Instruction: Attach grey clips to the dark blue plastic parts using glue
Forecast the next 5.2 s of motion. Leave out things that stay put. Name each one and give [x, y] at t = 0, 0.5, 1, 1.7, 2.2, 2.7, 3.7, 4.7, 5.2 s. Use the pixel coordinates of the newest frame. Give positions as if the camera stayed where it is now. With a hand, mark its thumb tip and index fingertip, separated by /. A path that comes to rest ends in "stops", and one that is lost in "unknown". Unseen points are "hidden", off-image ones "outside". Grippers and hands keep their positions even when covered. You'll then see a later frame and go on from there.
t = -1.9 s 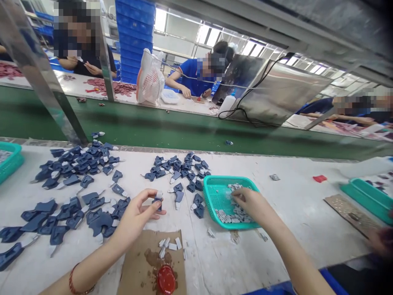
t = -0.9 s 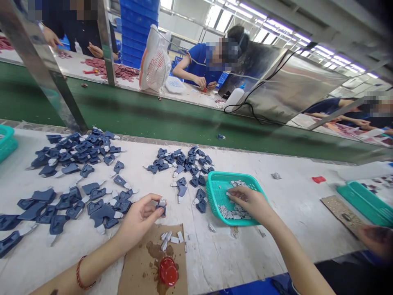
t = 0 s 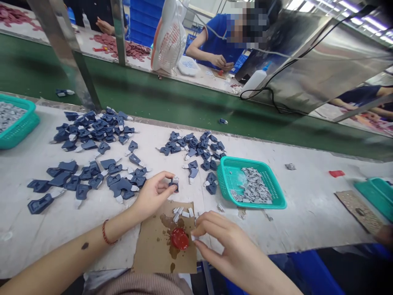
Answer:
dark blue plastic part with grey tip: [174, 184] [170, 191] [171, 192] [174, 193] [172, 192] [174, 192] [173, 182] [162, 103] [167, 104]
dark blue plastic part with grey tip: [222, 121] [222, 121] [222, 121] [222, 121] [222, 121] [222, 121] [222, 121] [222, 121] [155, 94]
small grey clip: [193, 237] [182, 242] [183, 242] [193, 201] [183, 192] [185, 193] hidden hidden hidden
left hand: [177, 186]/[175, 180] [178, 191]/[176, 183] [178, 190]/[176, 184] [180, 195]/[179, 189] [180, 196]/[179, 190] [181, 195]/[179, 190] [185, 188]/[177, 185] [164, 113]/[162, 109] [148, 103]/[146, 98]
right hand: [200, 238]/[195, 242] [189, 240]/[187, 251] [187, 240]/[186, 251] [194, 203]/[193, 203] [186, 194]/[184, 195] [189, 186]/[185, 187] [181, 180]/[172, 176] unknown

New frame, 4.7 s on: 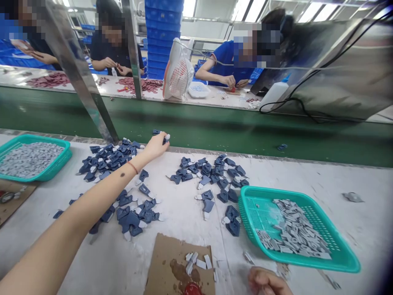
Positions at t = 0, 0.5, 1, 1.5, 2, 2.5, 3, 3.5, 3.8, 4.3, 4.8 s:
dark blue plastic part with grey tip: [157, 132] [159, 130] [168, 128] [214, 207] [166, 236] [165, 256] [162, 262] [164, 282] [161, 291] [156, 292] [161, 292]
left hand: [172, 141]/[171, 137] [158, 132]/[157, 127] [160, 130]/[161, 130] [193, 196]/[193, 192] [171, 227]/[172, 223] [169, 247]/[173, 247] [167, 254]/[169, 253] [170, 277]/[168, 273] [167, 286]/[168, 281] [164, 290]/[162, 281] [167, 288]/[167, 280]

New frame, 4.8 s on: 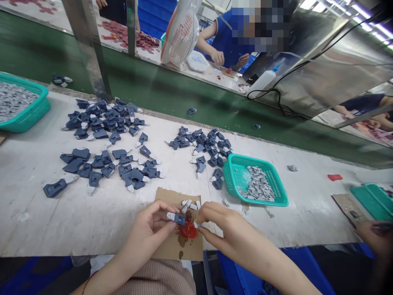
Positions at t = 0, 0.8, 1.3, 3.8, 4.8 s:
dark blue plastic part with grey tip: [177, 219] [182, 220] [185, 219] [148, 101] [148, 101]
dark blue plastic part with grey tip: [192, 111] [192, 111] [192, 111] [197, 86] hidden
dark blue plastic part with grey tip: [257, 126] [257, 126] [257, 126] [257, 126] [243, 116]
small grey clip: [196, 225] [189, 221] hidden hidden hidden
left hand: [176, 219]/[176, 215] [183, 220]/[183, 216] [192, 220]/[184, 218] [194, 98]/[189, 97] [206, 130]/[201, 129]
right hand: [203, 226]/[199, 230] [194, 221]/[194, 223] [190, 205]/[177, 206] unknown

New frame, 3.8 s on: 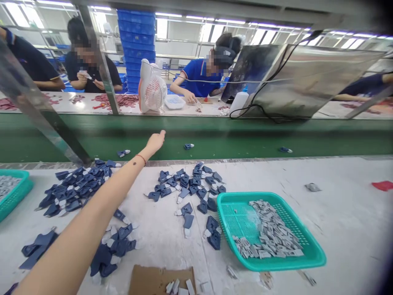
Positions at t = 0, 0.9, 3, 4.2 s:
dark blue plastic part with grey tip: [163, 133] hidden outside outside
dark blue plastic part with grey tip: [189, 147] [178, 166] hidden hidden
small grey clip: hidden hidden [236, 225] outside
left hand: [167, 140]/[164, 139] [184, 170]/[181, 168] outside/[140, 292] outside

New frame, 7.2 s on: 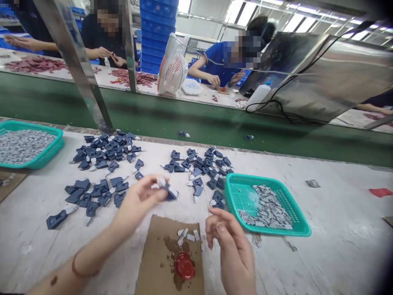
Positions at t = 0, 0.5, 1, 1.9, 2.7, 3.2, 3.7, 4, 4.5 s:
dark blue plastic part with grey tip: [167, 190] [155, 124] [154, 125] [151, 125] [151, 125] [151, 125] hidden hidden hidden
dark blue plastic part with grey tip: [184, 134] [184, 134] [182, 129] [225, 134] [163, 214] [158, 222] [157, 213] [178, 159] [180, 153]
dark blue plastic part with grey tip: [249, 137] [249, 137] [249, 137] [249, 137] [249, 137] [249, 137] [249, 137] [249, 137] [184, 127]
left hand: [169, 189]/[170, 183] [163, 127]/[160, 124] [167, 134]/[169, 126] [189, 137]/[186, 136] [163, 206]/[162, 208] [160, 217]/[160, 216] [161, 205]/[162, 210] [176, 162]/[176, 164] [184, 130]/[181, 126]

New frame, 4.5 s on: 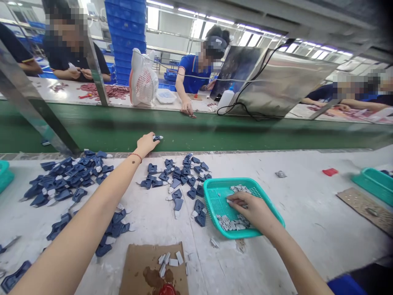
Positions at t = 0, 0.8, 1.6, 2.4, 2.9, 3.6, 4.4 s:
dark blue plastic part with grey tip: [141, 171] [146, 159] [117, 279] outside outside outside [138, 294]
small grey clip: hidden [230, 201] outside outside outside outside hidden
left hand: [159, 140]/[155, 136] [154, 162]/[153, 160] [122, 275]/[135, 252] outside/[136, 289] outside/[143, 290] outside [146, 292]/[150, 284]
right hand: [230, 200]/[227, 200] [232, 202]/[232, 202] outside outside outside outside [142, 279]/[133, 264]

